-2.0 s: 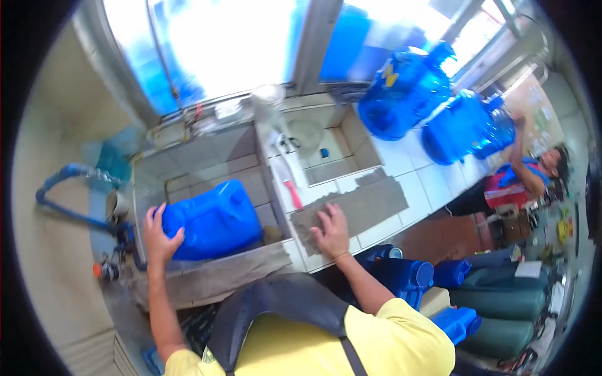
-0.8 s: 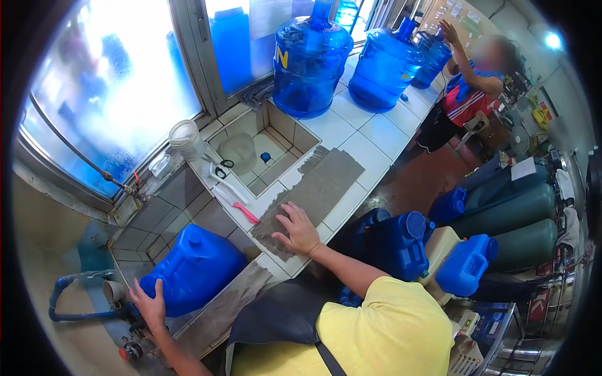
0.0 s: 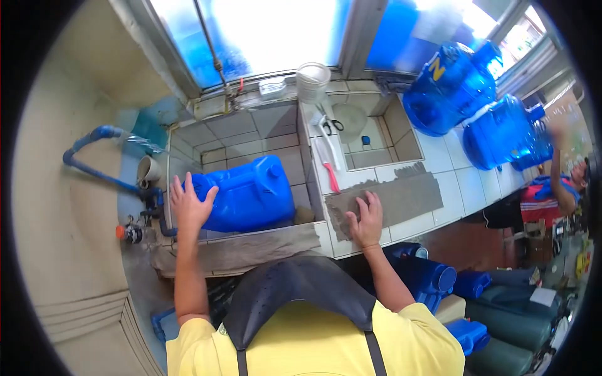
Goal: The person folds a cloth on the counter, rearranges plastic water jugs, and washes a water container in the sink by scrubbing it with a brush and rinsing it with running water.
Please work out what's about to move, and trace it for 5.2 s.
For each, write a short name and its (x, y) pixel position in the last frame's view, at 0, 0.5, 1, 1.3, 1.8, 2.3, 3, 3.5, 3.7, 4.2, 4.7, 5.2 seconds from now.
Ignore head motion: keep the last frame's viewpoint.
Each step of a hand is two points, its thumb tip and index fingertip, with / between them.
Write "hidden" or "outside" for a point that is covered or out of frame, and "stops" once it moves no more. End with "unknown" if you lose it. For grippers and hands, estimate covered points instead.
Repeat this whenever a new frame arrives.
blue cap marked NEW: (200, 187) (202, 191) (202, 188) (182, 180) (204, 194) (206, 192) (197, 188) (198, 192) (196, 193) (207, 191) (202, 188) (207, 188)
left hand: (212, 191)/(189, 174) (209, 204)/(200, 175) (214, 198)/(193, 175) (194, 187)/(166, 170) (207, 214)/(204, 176) (215, 200)/(205, 180) (211, 185)/(187, 179) (197, 210)/(181, 170) (198, 210)/(178, 181) (215, 197)/(201, 170) (214, 190)/(196, 173) (215, 195)/(202, 173)

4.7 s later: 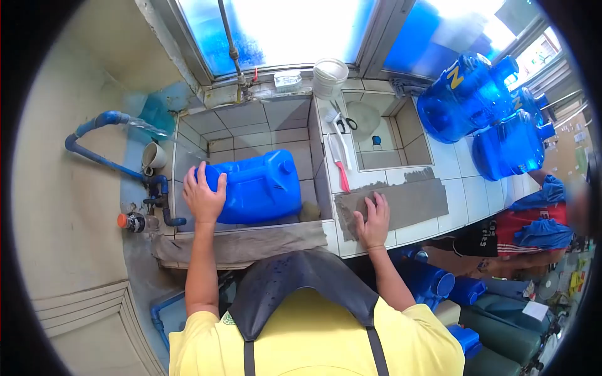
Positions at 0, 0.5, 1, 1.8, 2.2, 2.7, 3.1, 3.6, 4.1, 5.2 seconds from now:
frayed grey cloth: (392, 204) (392, 204) (392, 204) (392, 204) (389, 208) (371, 204) (331, 193) (286, 115) (265, 105) (292, 125)
pink-handled knife: (340, 172) (340, 172) (339, 161) (332, 134) (337, 149) stops
left hand: (222, 182)/(204, 163) (223, 187)/(211, 164) (222, 186)/(208, 162) (222, 191)/(214, 163) (310, 211)/(315, 189) (365, 229)/(374, 204) (326, 205)/(328, 197) (270, 81)/(284, 89) (274, 103)/(272, 102) (294, 128)/(286, 113)
right hand: (355, 212)/(366, 200) (353, 212)/(363, 200) (332, 184)/(338, 168) (319, 155)/(331, 138) (435, 195)/(450, 193) (389, 194)/(394, 180) (344, 190)/(339, 189) (308, 94)/(280, 101) (249, 130)/(255, 115) (276, 153)/(301, 125)

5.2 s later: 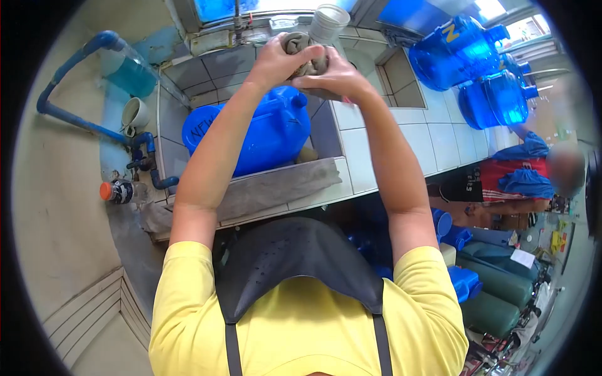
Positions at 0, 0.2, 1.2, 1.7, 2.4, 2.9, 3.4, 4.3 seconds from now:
frayed grey cloth: (306, 58) (363, 99) (393, 148) (404, 136) (430, 122) (401, 129) (392, 143) (384, 140)
left hand: (316, 56)/(302, 45) (342, 110)/(336, 73) (380, 168)/(388, 149) (383, 151)/(396, 140) (425, 137)/(431, 126) (385, 145)/(393, 129) (381, 161)/(383, 138) (360, 139)/(355, 134)
right hand: (297, 81)/(315, 58) (373, 88)/(376, 86) (396, 137)/(419, 136) (406, 132)/(420, 126) (435, 111)/(447, 114) (405, 121)/(427, 123) (405, 132)/(422, 127) (386, 147)/(393, 129)

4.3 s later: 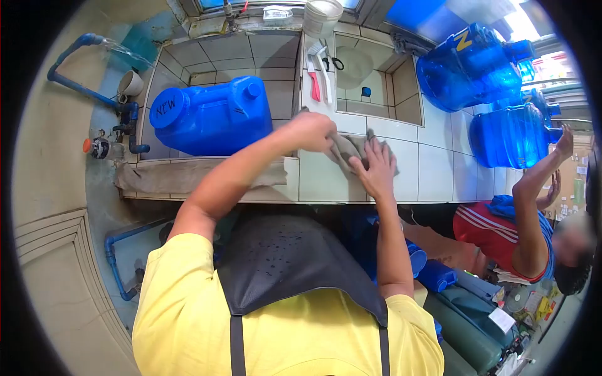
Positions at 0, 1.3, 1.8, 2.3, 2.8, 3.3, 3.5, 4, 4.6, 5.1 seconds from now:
frayed grey cloth: (348, 149) (239, 28) (249, 27) (249, 46) (279, 41) (349, 136) (347, 149) (339, 144) (374, 140) (359, 170)
left hand: (320, 142)/(317, 136) (225, 47)/(243, 56) (249, 46)/(243, 46) (238, 55)/(231, 55) (260, 71)/(251, 54) (327, 147)/(330, 118) (332, 138)/(335, 127) (340, 121)/(338, 119) (315, 114)/(323, 106) (305, 190)/(313, 181)
right hand: (354, 158)/(371, 140) (254, 18)/(212, 7) (256, 29)/(244, 15) (250, 51)/(251, 40) (288, 72)/(296, 50) (361, 147)/(362, 117) (379, 161)/(384, 129) (358, 173)/(370, 150) (436, 158)/(432, 155) (419, 191)/(426, 179)

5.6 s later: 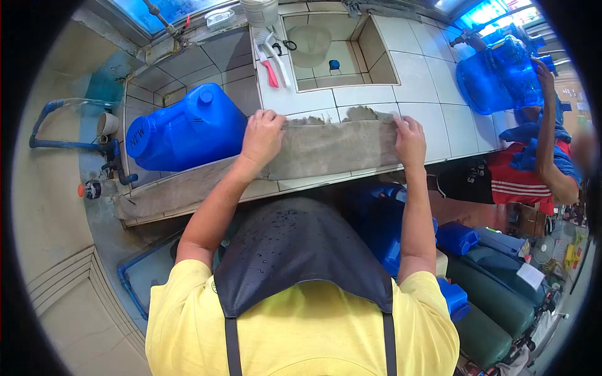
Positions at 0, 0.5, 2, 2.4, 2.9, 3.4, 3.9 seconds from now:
blue plastic jerrycan: (189, 131) (189, 131) (189, 131) (188, 136) (187, 137) (183, 138) (211, 146)
blue cap marked NEW: (138, 136) (138, 136) (138, 136) (143, 131) (162, 126) (329, 233) (329, 233)
frayed grey cloth: (332, 146) (340, 130) (319, 123) stops
left hand: (282, 128)/(283, 119) (260, 122)/(260, 117) (154, 130)/(127, 125) (154, 126)/(133, 119) (156, 132)/(134, 117) (126, 126)/(137, 121) (186, 146)/(184, 138)
right hand: (399, 131)/(398, 120) (431, 117)/(430, 112) (307, 108)/(310, 87) (160, 136)/(158, 110) (162, 127)/(168, 112) (160, 135)/(176, 118) (166, 136)/(180, 127)

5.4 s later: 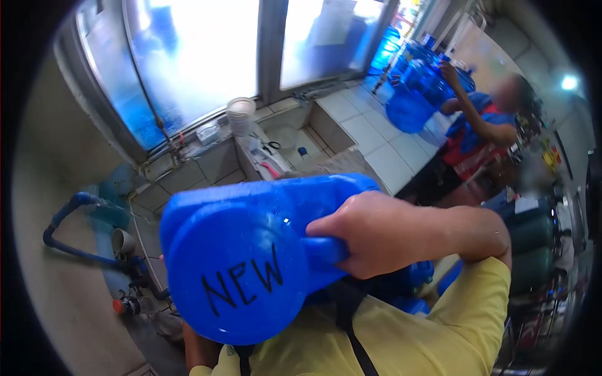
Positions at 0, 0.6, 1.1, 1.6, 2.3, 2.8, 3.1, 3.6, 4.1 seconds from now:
blue plastic jerrycan: (277, 240) (402, 284) (402, 277) (380, 269) (370, 258) (350, 259) (339, 265) (334, 262) hidden
left hand: (167, 252)/(198, 227) (332, 240)/(335, 259) (357, 249)/(353, 252) (363, 195)/(355, 174) (357, 195)/(352, 168) unknown
right hand: (346, 255)/(332, 249) (441, 309)/(437, 299) (430, 289)/(426, 282) (389, 280)/(387, 277) (373, 261)/(371, 264) (349, 259)/(348, 262) (337, 264)/(336, 266) (327, 258)/(326, 261) (362, 199)/(357, 195)

